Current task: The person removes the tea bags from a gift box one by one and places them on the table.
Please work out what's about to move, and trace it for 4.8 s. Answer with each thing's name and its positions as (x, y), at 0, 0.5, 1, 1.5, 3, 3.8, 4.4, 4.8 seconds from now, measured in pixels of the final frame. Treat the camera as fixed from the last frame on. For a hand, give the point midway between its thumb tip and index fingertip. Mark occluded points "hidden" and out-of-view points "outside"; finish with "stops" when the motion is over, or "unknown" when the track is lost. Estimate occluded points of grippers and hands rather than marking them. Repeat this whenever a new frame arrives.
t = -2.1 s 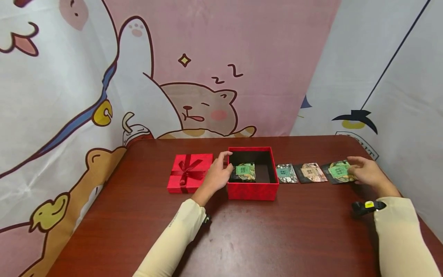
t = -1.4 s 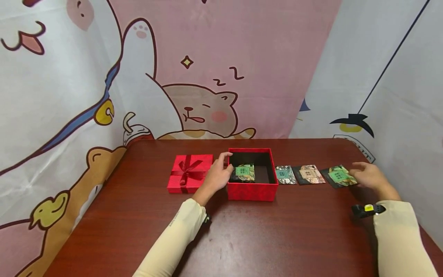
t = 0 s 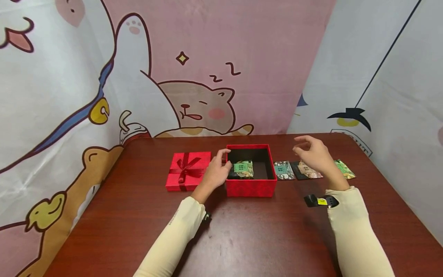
green tea bag: (241, 168) (241, 168) (241, 168) (241, 170) (240, 168) (241, 165) (248, 160) (255, 158)
right hand: (299, 144) (278, 144) (257, 152) (250, 161) (248, 164) (250, 162) (259, 157) (267, 156)

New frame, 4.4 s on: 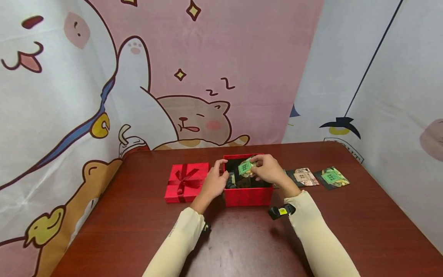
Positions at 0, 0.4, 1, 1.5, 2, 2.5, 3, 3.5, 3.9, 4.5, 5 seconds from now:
green tea bag: (244, 168) (252, 166) (260, 163) (274, 166) (284, 170) (286, 183) (285, 195) (284, 195) (279, 197) stops
right hand: (256, 165) (262, 164) (274, 162) (289, 164) (301, 168) (302, 181) (300, 193) (299, 192) (301, 191) (300, 178) (289, 169)

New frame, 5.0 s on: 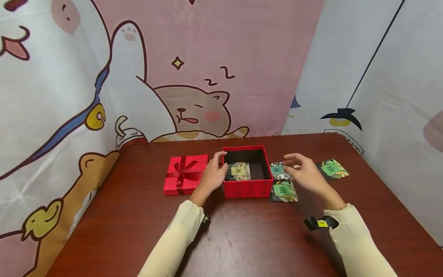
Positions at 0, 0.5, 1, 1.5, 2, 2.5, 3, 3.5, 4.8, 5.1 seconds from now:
yellow tea bag: (238, 172) (238, 172) (238, 172) (238, 172) (238, 172) (237, 172) (237, 171) (236, 168) (248, 159) (258, 159)
right hand: (290, 162) (275, 156) (259, 156) (247, 158) (246, 160) (246, 161) (245, 161) (243, 162) (260, 155) (272, 154)

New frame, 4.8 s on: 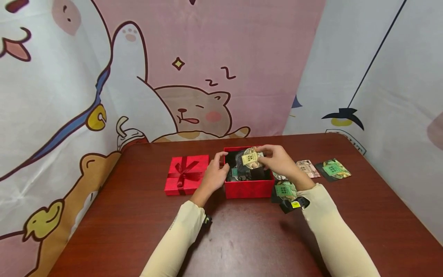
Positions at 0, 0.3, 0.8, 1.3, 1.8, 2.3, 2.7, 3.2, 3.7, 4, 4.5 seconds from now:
yellow tea bag: (248, 159) (259, 159) (276, 163) (291, 167) (305, 175) (312, 184) (314, 187) (314, 189) (314, 188) (311, 187) (311, 187)
right hand: (261, 155) (273, 154) (292, 158) (308, 162) (321, 171) (326, 179) (328, 182) (328, 184) (331, 181) (332, 180) (326, 173)

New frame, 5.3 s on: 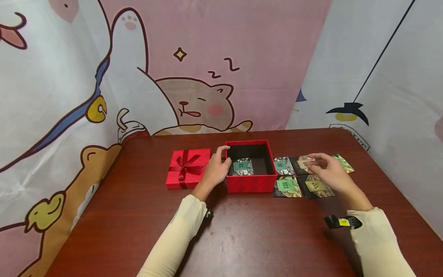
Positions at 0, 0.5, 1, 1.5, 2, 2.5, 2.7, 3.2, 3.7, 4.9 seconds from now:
right hand: (314, 160) (300, 152) (282, 150) (272, 148) (256, 149) (249, 154) stops

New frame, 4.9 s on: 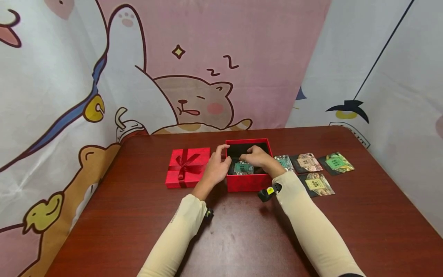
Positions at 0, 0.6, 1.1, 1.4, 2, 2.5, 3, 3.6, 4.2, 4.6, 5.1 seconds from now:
teal tea bag: (242, 168) (241, 167) (241, 168) (240, 167) (240, 165) (239, 163) (249, 153) (289, 158) (325, 170) (341, 180) (348, 185)
right hand: (249, 154) (250, 155) (249, 157) (249, 158) (247, 157) (246, 159) (259, 148) (304, 152) (338, 165) (357, 174) (365, 179)

